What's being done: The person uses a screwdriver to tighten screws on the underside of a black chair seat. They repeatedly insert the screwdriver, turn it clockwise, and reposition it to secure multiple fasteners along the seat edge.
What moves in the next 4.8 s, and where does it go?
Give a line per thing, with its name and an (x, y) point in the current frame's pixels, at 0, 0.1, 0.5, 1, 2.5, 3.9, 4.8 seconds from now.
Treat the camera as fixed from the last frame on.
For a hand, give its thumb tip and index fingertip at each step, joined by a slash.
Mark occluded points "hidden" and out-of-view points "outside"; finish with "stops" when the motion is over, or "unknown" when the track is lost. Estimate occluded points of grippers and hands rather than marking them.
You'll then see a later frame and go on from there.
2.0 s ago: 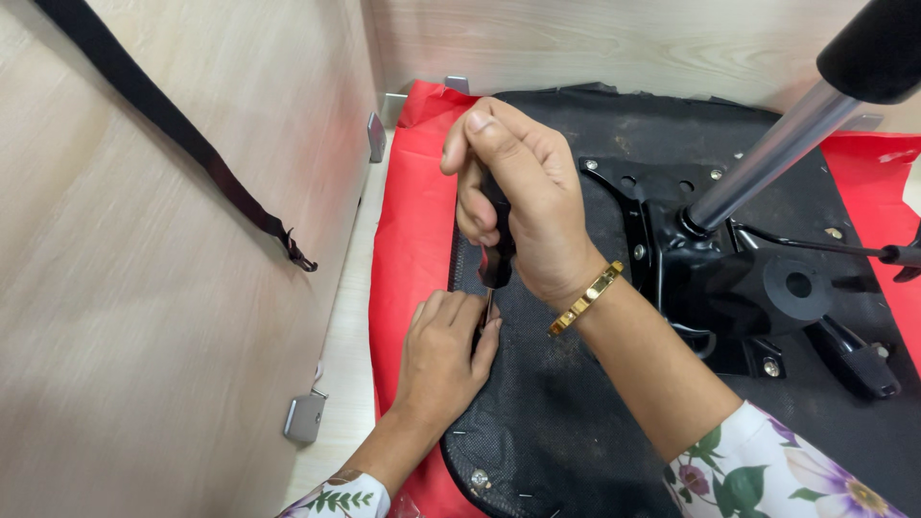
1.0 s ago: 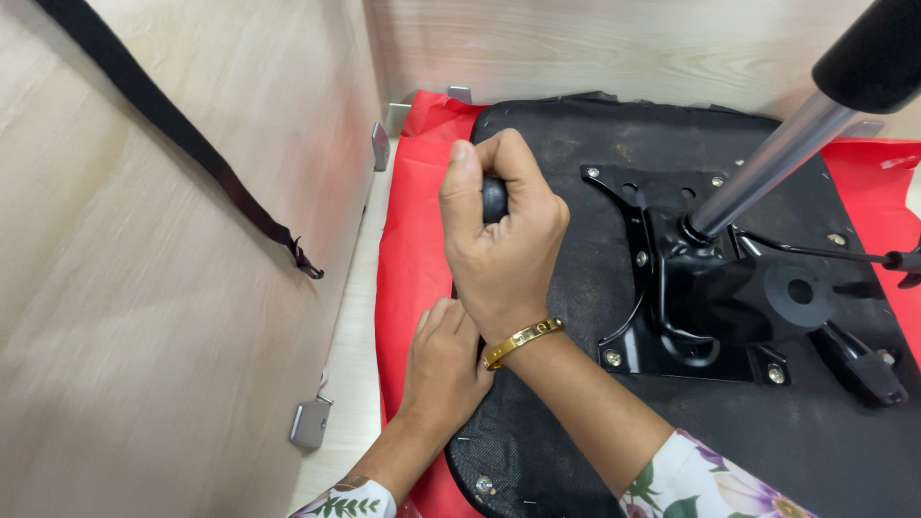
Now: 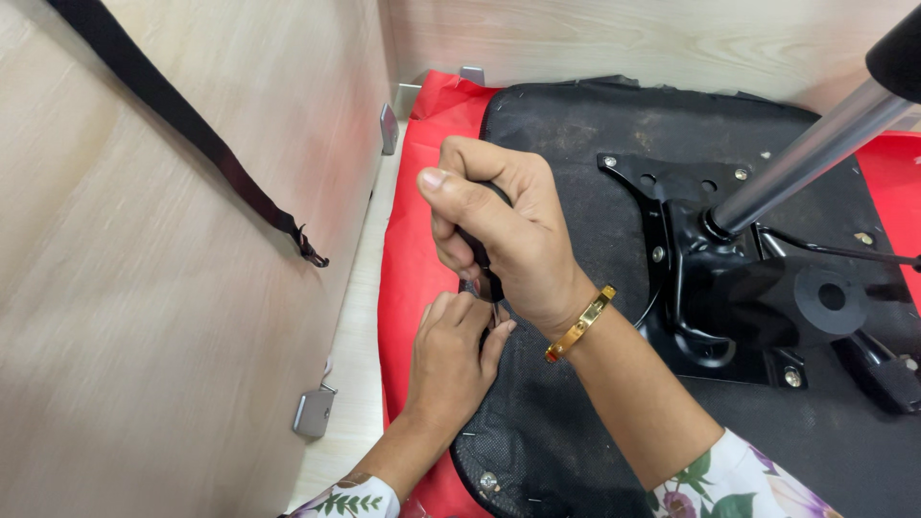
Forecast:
black and red screwdriver: (486, 263) (487, 263) (527, 252) (517, 262) (510, 277) (526, 247) (535, 258)
left hand: (511, 323)/(493, 322) (511, 323)/(493, 323) (509, 327)/(495, 318) (552, 288)/(524, 272) (531, 300)/(511, 281) (546, 274)/(527, 194) (570, 288)/(527, 226)
right hand: (434, 175)/(462, 227) (434, 178)/(466, 230) (512, 151)/(535, 200) (499, 198)/(481, 172) (486, 187)/(471, 231) (532, 232)/(528, 186) (516, 240)/(521, 196)

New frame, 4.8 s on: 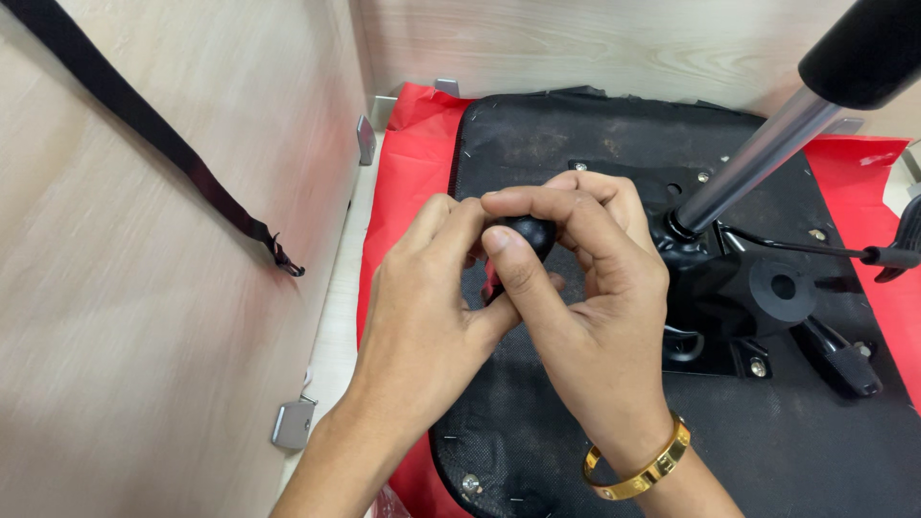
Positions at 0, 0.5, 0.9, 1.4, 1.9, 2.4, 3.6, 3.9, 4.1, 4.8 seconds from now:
black and red screwdriver: (512, 253) (516, 249) (520, 235) (523, 234) (517, 244) (510, 260) (475, 274) (470, 279) (480, 267) (496, 272)
left hand: (546, 281)/(504, 223) (518, 276)/(499, 217) (529, 265)/(510, 131) (525, 279)/(533, 136) (522, 291)/(497, 181) (526, 288)/(508, 214) (518, 285)/(479, 166) (511, 280)/(480, 140) (515, 286)/(479, 175) (523, 303)/(485, 239)
right hand: (494, 236)/(497, 194) (499, 244)/(508, 189) (527, 231)/(515, 184) (525, 234)/(539, 183) (529, 228)/(517, 168) (538, 224)/(510, 195) (505, 229)/(468, 196) (506, 254)/(495, 200) (483, 246)/(486, 203) (521, 241)/(492, 216)

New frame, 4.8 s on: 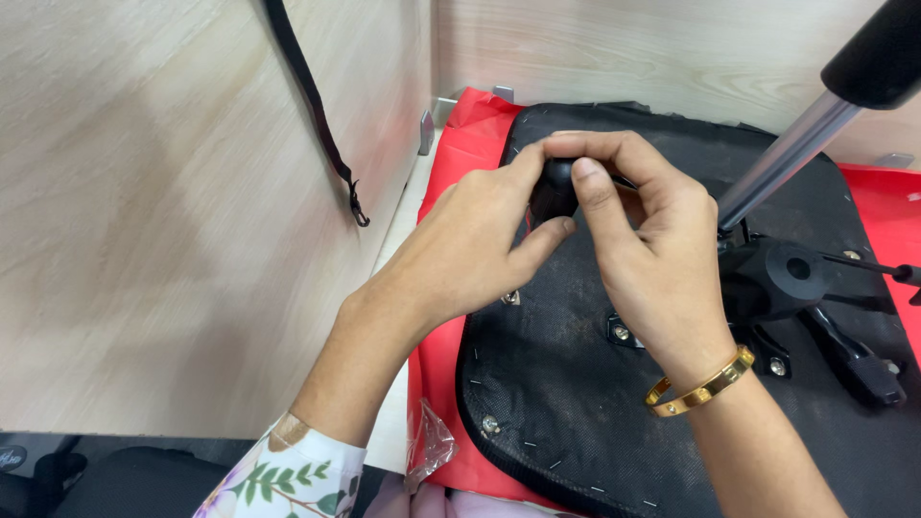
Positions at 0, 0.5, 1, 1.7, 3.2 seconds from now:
left hand: (571, 230)/(542, 176) (576, 226)/(561, 130) (568, 219)/(557, 135) (569, 224)/(540, 173) (573, 224)/(554, 143)
right hand: (578, 164)/(554, 146) (581, 164)/(569, 140) (589, 176)/(581, 143) (536, 188)/(543, 149) (544, 176)/(563, 136)

